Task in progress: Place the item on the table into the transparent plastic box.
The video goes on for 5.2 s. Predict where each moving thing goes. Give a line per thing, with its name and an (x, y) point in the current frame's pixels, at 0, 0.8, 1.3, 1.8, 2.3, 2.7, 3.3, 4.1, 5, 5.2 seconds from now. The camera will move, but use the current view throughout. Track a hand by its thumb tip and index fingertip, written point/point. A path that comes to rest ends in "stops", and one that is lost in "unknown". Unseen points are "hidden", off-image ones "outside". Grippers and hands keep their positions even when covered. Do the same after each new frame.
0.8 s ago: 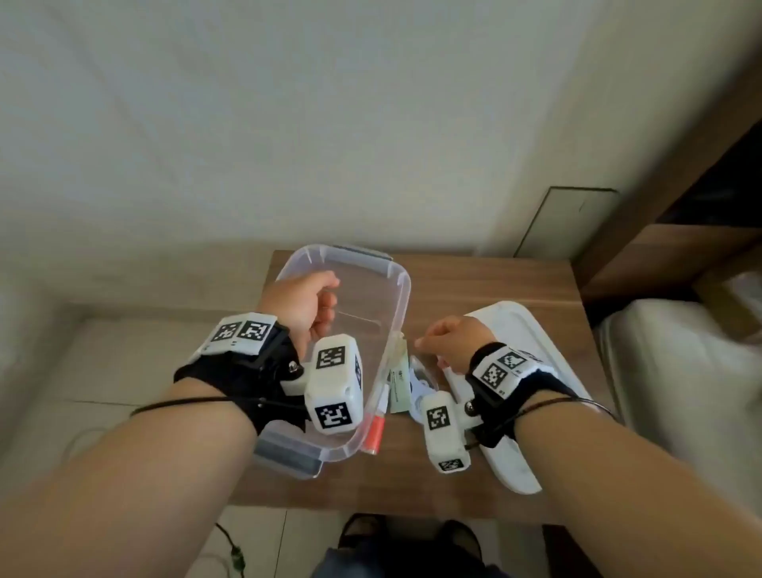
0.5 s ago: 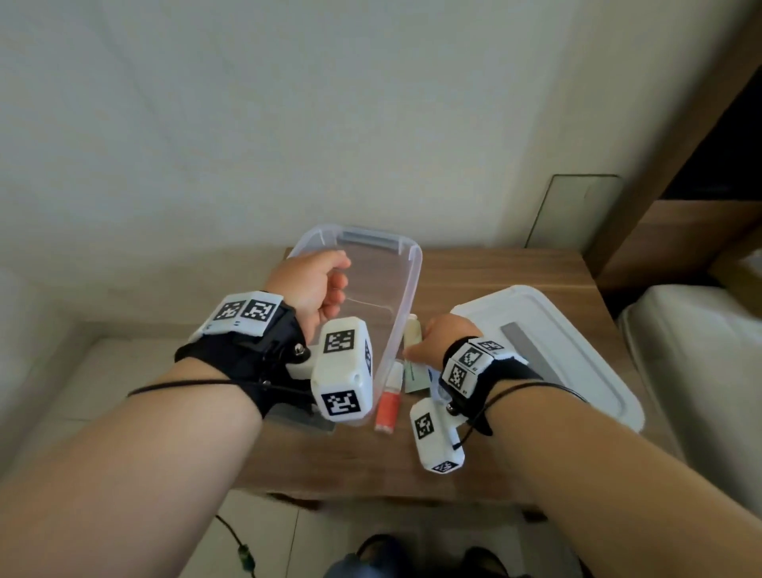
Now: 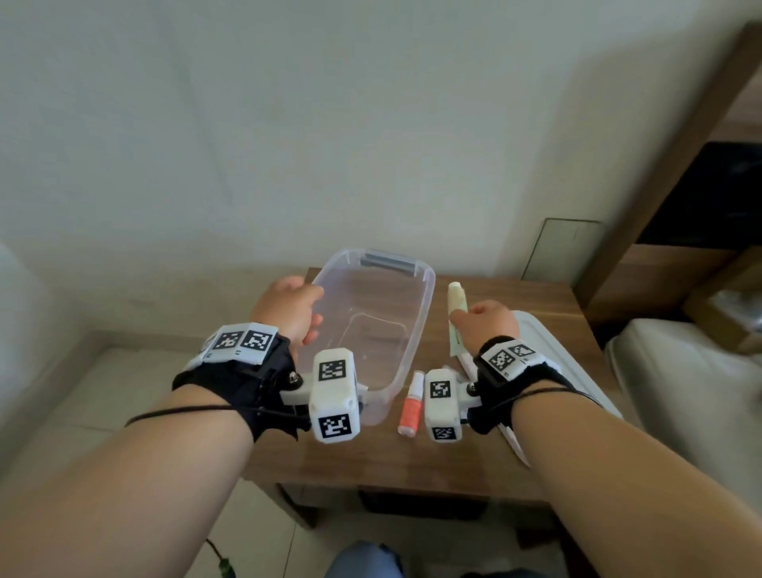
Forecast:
transparent plastic box: (362, 331) (365, 337) (369, 336) (373, 344) (379, 345) (385, 345) (391, 348) (396, 352) (403, 348) (406, 345)
pale yellow tube: (457, 316) (371, 383) stops
red bottle with white cap: (412, 406) (412, 406) (411, 411) (469, 303) (342, 383) stops
blue-white correction tape dispenser: (454, 390) (454, 390) (454, 390) (454, 390) (454, 390) (454, 390) (465, 404) (394, 350) stops
left hand: (315, 288)/(309, 278) (324, 307)/(313, 316) (325, 309)/(313, 317) (329, 306)/(325, 322) (345, 303)/(338, 323) (346, 309)/(326, 318) (355, 313)/(327, 300) (358, 330)/(341, 322) (368, 316)/(341, 288) (371, 316)/(342, 286)
right hand: (454, 304)/(456, 324) (454, 327)/(450, 322) (411, 396)/(417, 394) (464, 290)/(466, 293) (436, 294)/(437, 290) (489, 327)/(475, 323) (459, 385)/(475, 380) (419, 326)/(425, 306) (474, 387)/(517, 365) (474, 391)/(506, 377)

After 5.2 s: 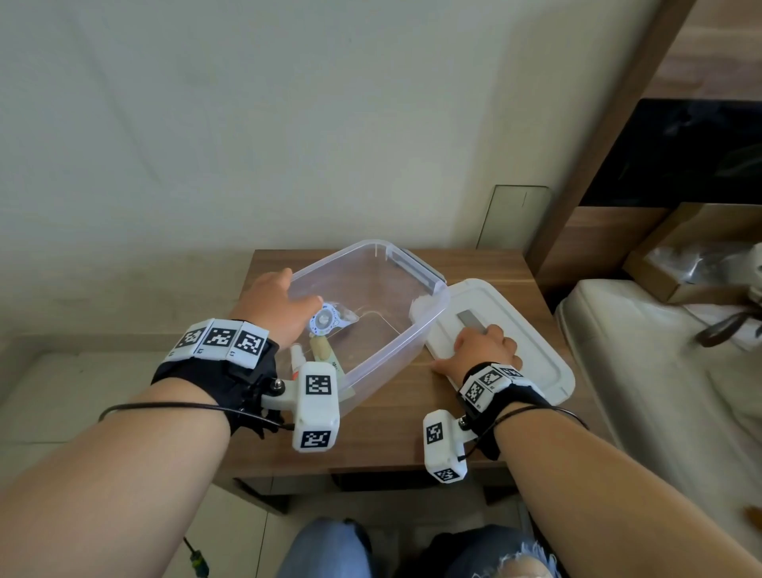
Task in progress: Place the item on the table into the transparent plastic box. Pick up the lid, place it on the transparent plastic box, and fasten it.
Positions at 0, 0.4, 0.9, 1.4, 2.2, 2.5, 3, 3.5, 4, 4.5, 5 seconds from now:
transparent plastic box: (357, 323) (358, 328) (338, 342) (321, 359) (325, 364) (324, 360) (336, 349) (346, 333) stops
white lid with gray handle: (491, 342) (509, 328) (450, 256) (350, 300) (329, 311) (334, 301) (345, 294) (351, 291) (352, 290) (365, 276) (371, 268)
left hand: (316, 295)/(285, 266) (292, 282)/(284, 249) (275, 335)/(224, 310) (248, 314)/(248, 302) (266, 311)/(213, 316) (285, 331)/(250, 313) (266, 317)/(262, 279) (266, 318)/(262, 279) (265, 317)/(261, 277) (282, 297)/(278, 261) (293, 285)/(281, 255)
right hand: (431, 363)/(461, 346) (468, 331)/(479, 330) (425, 285)/(436, 276) (374, 348)/(379, 332) (359, 373)/(354, 342) (345, 361)/(348, 330) (340, 349)/(344, 326) (392, 300)/(450, 291) (413, 297)/(440, 270) (421, 285)/(448, 261) (423, 279)/(452, 257)

